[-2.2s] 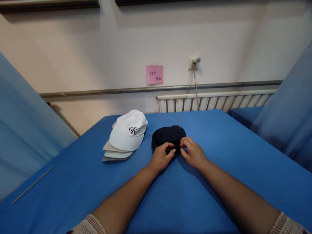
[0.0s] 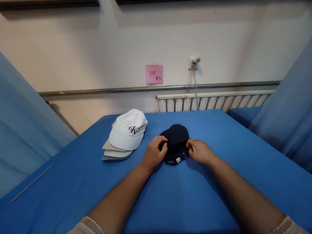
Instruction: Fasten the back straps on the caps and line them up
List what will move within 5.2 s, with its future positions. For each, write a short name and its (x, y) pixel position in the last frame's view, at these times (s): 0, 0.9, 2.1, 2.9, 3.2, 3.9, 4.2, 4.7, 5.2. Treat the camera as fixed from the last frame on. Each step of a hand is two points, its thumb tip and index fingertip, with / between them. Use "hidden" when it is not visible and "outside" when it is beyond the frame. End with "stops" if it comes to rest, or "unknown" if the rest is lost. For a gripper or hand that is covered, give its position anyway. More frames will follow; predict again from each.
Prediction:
dark navy baseball cap: (175, 142) (174, 148) (177, 150) (176, 152) (175, 152) stops
left hand: (166, 145)/(169, 142) (169, 143)/(170, 139) (162, 144)/(165, 144) (166, 146)/(167, 143) (164, 142)/(165, 145) (164, 165)/(159, 168) (159, 165)/(152, 168) (169, 148)/(164, 144) (171, 144)/(169, 144)
right hand: (192, 150)/(187, 149) (180, 151)/(184, 154) (189, 140)/(188, 144) (187, 142)/(186, 145) (187, 142)/(186, 145) (187, 143)/(186, 146) (188, 142)/(187, 145) (184, 145)/(183, 148) (183, 146)/(181, 148)

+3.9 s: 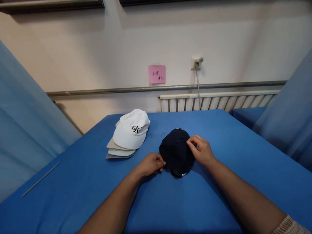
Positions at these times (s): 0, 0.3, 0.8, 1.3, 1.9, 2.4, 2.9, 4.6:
dark navy baseball cap: (177, 152) (175, 151) (177, 152) (183, 151) (183, 154) (177, 134) (186, 134) (217, 110)
left hand: (167, 164)/(162, 167) (162, 164)/(155, 167) (171, 148)/(167, 143) (174, 143)/(171, 144) (167, 130)/(167, 130) (163, 115)/(167, 114) (167, 118)/(170, 120) (186, 147)/(189, 148)
right hand: (189, 143)/(189, 146) (190, 141)/(189, 145) (186, 145)/(185, 148) (185, 146)/(184, 148) (190, 140)/(192, 144) (188, 141)/(189, 146) (201, 142)/(205, 145) (230, 122)/(230, 122)

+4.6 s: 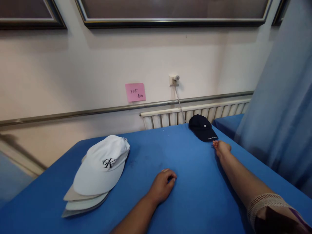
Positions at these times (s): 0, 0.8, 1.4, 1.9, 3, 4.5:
white baseball cap with CK logo: (103, 163) (101, 173) (144, 164) (157, 181) (159, 163) (158, 165)
left hand: (174, 180)/(178, 181) (86, 187)/(64, 184) (127, 185)/(126, 174) (130, 197)/(112, 185) (144, 171)/(141, 163) (147, 190)/(154, 186)
right hand: (216, 138)/(217, 138) (160, 193)/(158, 189) (169, 175)/(169, 164) (171, 173)/(169, 170) (183, 159)/(183, 154) (168, 190)/(164, 187)

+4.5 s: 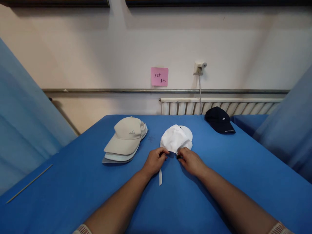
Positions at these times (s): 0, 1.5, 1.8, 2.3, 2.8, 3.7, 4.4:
left hand: (164, 156)/(169, 154) (167, 159)/(171, 153) (160, 169)/(165, 163) (167, 157)/(167, 159) (168, 156)/(168, 159) (171, 158)/(171, 161) (173, 159)/(174, 158)

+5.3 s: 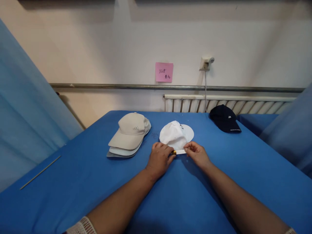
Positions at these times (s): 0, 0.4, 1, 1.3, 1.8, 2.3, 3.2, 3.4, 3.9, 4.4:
left hand: (175, 157)/(175, 154) (174, 153)/(173, 150) (177, 155)/(177, 152) (176, 154)/(179, 149) (176, 155)/(178, 151) stops
right hand: (184, 148)/(185, 149) (183, 149)/(185, 151) (179, 155)/(179, 152) (181, 153)/(180, 152) (187, 144)/(182, 149) (182, 151)/(184, 152) (180, 152)/(182, 153) stops

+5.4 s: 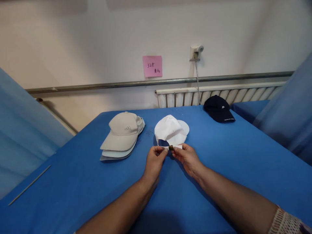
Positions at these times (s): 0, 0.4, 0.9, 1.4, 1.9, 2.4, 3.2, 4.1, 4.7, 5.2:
left hand: (168, 149)/(164, 149) (172, 149)/(171, 149) (171, 148)/(170, 150) (172, 148)/(171, 149) (172, 148)/(171, 148) (171, 146)/(171, 148) (172, 147)/(174, 148) (170, 146)/(170, 150) stops
right hand: (174, 147)/(175, 147) (173, 148)/(175, 148) (175, 146)/(175, 149) (175, 145)/(175, 149) (175, 145)/(176, 149) (174, 145)/(175, 150) (175, 145)/(176, 150) (175, 145)/(176, 149) (176, 145)/(179, 147) (178, 146)/(183, 142)

